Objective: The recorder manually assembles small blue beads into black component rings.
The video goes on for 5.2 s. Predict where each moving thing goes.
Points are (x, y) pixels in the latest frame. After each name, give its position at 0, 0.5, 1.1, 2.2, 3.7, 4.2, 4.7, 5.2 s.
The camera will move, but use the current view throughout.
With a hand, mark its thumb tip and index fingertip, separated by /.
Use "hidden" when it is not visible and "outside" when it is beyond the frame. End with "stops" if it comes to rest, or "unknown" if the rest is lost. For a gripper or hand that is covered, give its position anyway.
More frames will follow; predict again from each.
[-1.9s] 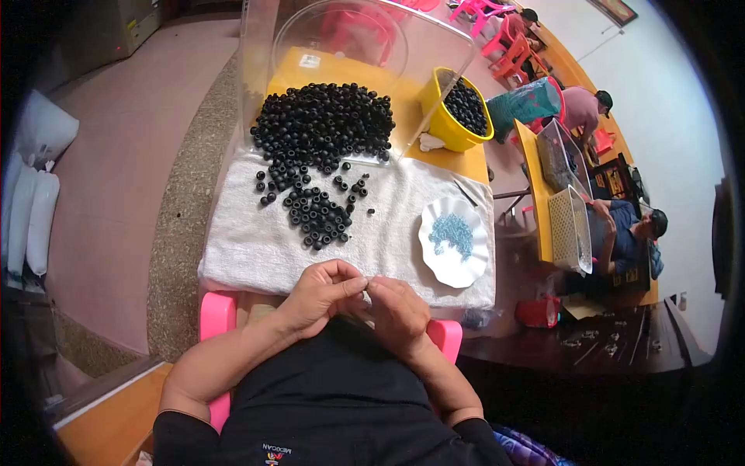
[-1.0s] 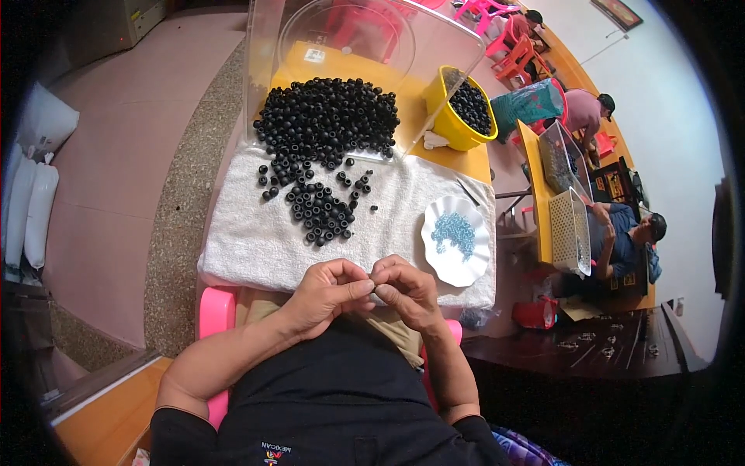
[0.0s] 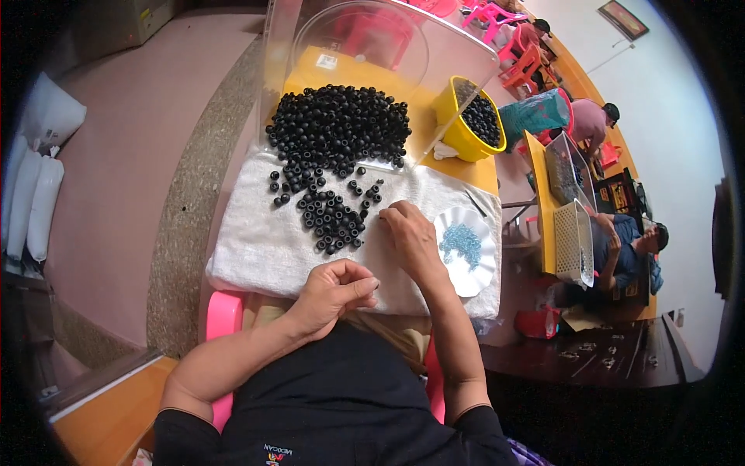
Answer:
black ring bead: (377, 285) (375, 279) (372, 273) (378, 279) (373, 280) (366, 266) (377, 262) (387, 258)
small black insert: (380, 217) (373, 262) (372, 270) hidden hidden hidden hidden hidden
left hand: (370, 281)/(368, 278) (370, 280)/(373, 267) (372, 287)/(377, 279) (372, 284)/(370, 279) (369, 288)/(366, 280) (360, 269)/(354, 264) (361, 274)/(355, 267) (364, 272)/(360, 266)
right hand: (391, 226)/(385, 217) (383, 264)/(381, 256) (376, 275)/(375, 268) (387, 275)/(384, 269) (379, 283)/(381, 279) (374, 279)/(376, 263) (367, 280)/(374, 271) (384, 267)/(391, 250)

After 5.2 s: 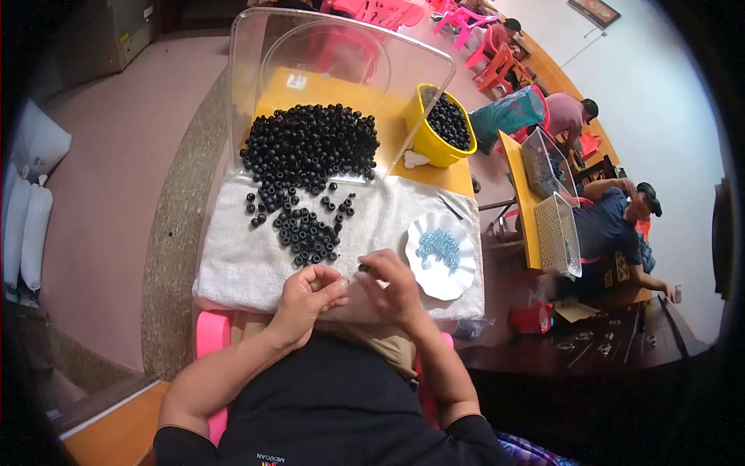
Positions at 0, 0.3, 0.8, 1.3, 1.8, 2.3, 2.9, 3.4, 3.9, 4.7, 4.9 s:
small black insert: (352, 196) (352, 196) (352, 196) (352, 196) (352, 199) hidden hidden hidden (365, 215) stops
black ring bead: (349, 212) (349, 212) (349, 212) (349, 212) (349, 212) (349, 212) (350, 213) (351, 247) (352, 290) stops
left hand: (341, 284)/(338, 278) (346, 291)/(344, 285) (345, 292)/(345, 286) (350, 296)/(350, 289) (351, 296)/(351, 290) (350, 297)/(350, 291) (346, 292)/(346, 288) (348, 292)/(347, 287) (346, 294)/(344, 284) stops
right hand: (361, 278)/(365, 260) (443, 187)/(447, 179) (439, 168)/(440, 164) (372, 208)/(373, 198) (359, 204)/(355, 198) (371, 216)/(368, 210) (355, 222)/(354, 213) (354, 223)/(355, 216) (359, 300)/(356, 283) (349, 301)/(356, 288) (356, 305)/(363, 294)

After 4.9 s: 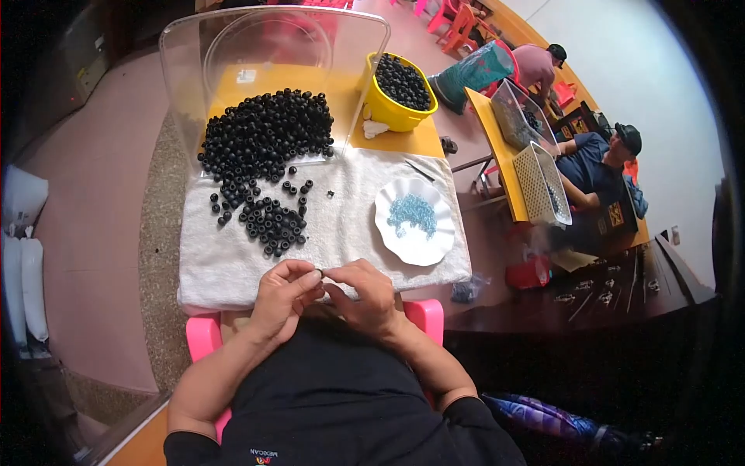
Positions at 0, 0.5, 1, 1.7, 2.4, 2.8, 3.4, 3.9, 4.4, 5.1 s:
black ring bead: (320, 274) (324, 274) (326, 277) (328, 278) (329, 279) (330, 279) (335, 284) stops
tiny blue bead: hidden hidden hidden hidden hidden (409, 236) (370, 265) (342, 284) hidden hidden
left hand: (314, 275)/(311, 268) (318, 278)/(315, 272) (321, 280)/(318, 273) (323, 281)/(320, 275) (325, 281)/(322, 276) (326, 282)/(324, 276) (329, 285)/(330, 281) (333, 288)/(335, 282) (335, 291)/(335, 287) (331, 286)/(334, 284)
right hand: (332, 285)/(334, 273) (412, 241)/(410, 228) (410, 238)/(409, 232) (415, 243)/(415, 235) (418, 235)/(421, 231) (413, 236)/(413, 233) (376, 265)/(377, 260) (347, 289)/(347, 282) (344, 298)/(344, 290) (343, 290)/(342, 286)

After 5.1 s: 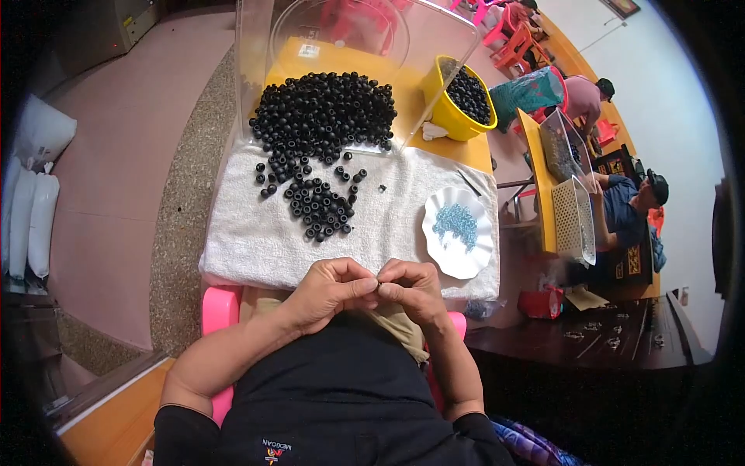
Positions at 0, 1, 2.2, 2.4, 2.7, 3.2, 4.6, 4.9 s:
small black insert: (382, 188) (377, 185) (368, 245) (367, 257) (374, 261) hidden hidden hidden
black ring bead: (377, 284) (369, 273) hidden hidden (373, 264) (373, 267) (372, 272) (367, 269)
left hand: (370, 282)/(372, 280) (361, 268)/(362, 265) (366, 272)/(373, 264) (362, 268)/(364, 263) (362, 268)/(364, 265) (363, 269)/(367, 264) (367, 276)/(362, 272) (364, 274)/(359, 268)
right hand: (381, 287)/(379, 283) (387, 190)/(384, 184) (371, 258)/(365, 250) (374, 260)/(369, 253) (382, 258)/(381, 254) (381, 260)/(380, 256) (378, 275)/(384, 266) (375, 273)/(380, 265)

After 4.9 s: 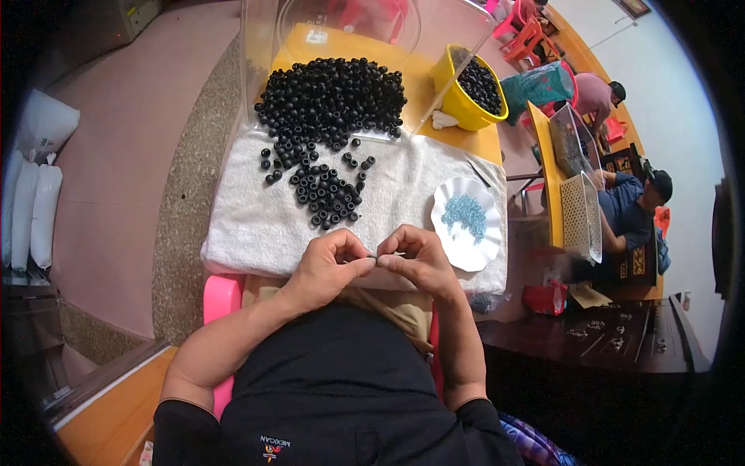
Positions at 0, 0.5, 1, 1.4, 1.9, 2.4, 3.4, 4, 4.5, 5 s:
black ring bead: (374, 259) (372, 251) (367, 242) hidden hidden hidden (499, 100) hidden hidden hidden
black ring bead: (355, 142) (355, 142) (355, 142) (355, 142) (355, 142) (355, 142) (355, 142) (355, 142) (355, 140) (365, 172)
left hand: (371, 263)/(366, 257) (367, 255)/(362, 252) (357, 242)/(351, 239) (356, 245)/(349, 241) (357, 245)/(352, 244) (358, 247)/(356, 242) (368, 260)/(367, 255) (373, 265)/(373, 260) (375, 266)/(374, 262) (370, 257)/(368, 253)
right hand: (382, 262)/(388, 254) (378, 257)/(384, 251) (363, 253)/(373, 239) (366, 251)/(369, 247) (365, 252)/(372, 246) (365, 253)/(369, 242) (499, 105)/(502, 97) (388, 157)/(388, 150) (363, 148)/(362, 140) (372, 183)/(372, 170)

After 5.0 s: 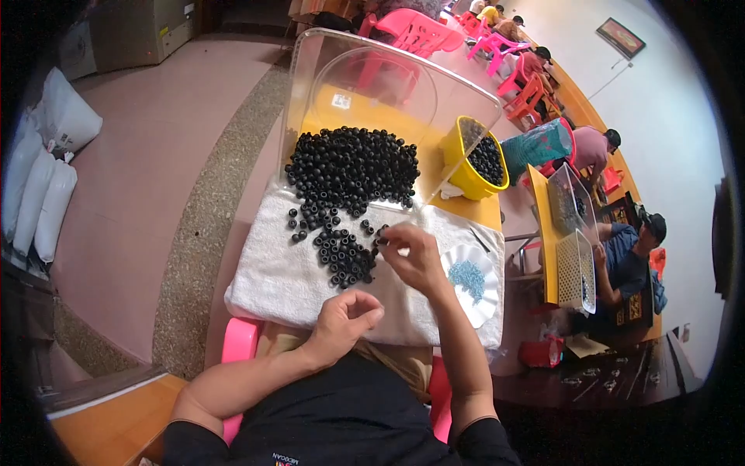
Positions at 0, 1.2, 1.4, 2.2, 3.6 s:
black ring bead: (382, 241) (385, 310) (385, 313) (392, 325) (392, 326)
right hand: (385, 249)/(386, 237) (382, 318)/(381, 304) (380, 322)/(382, 309) (461, 299)/(458, 293) (463, 301)/(463, 293)

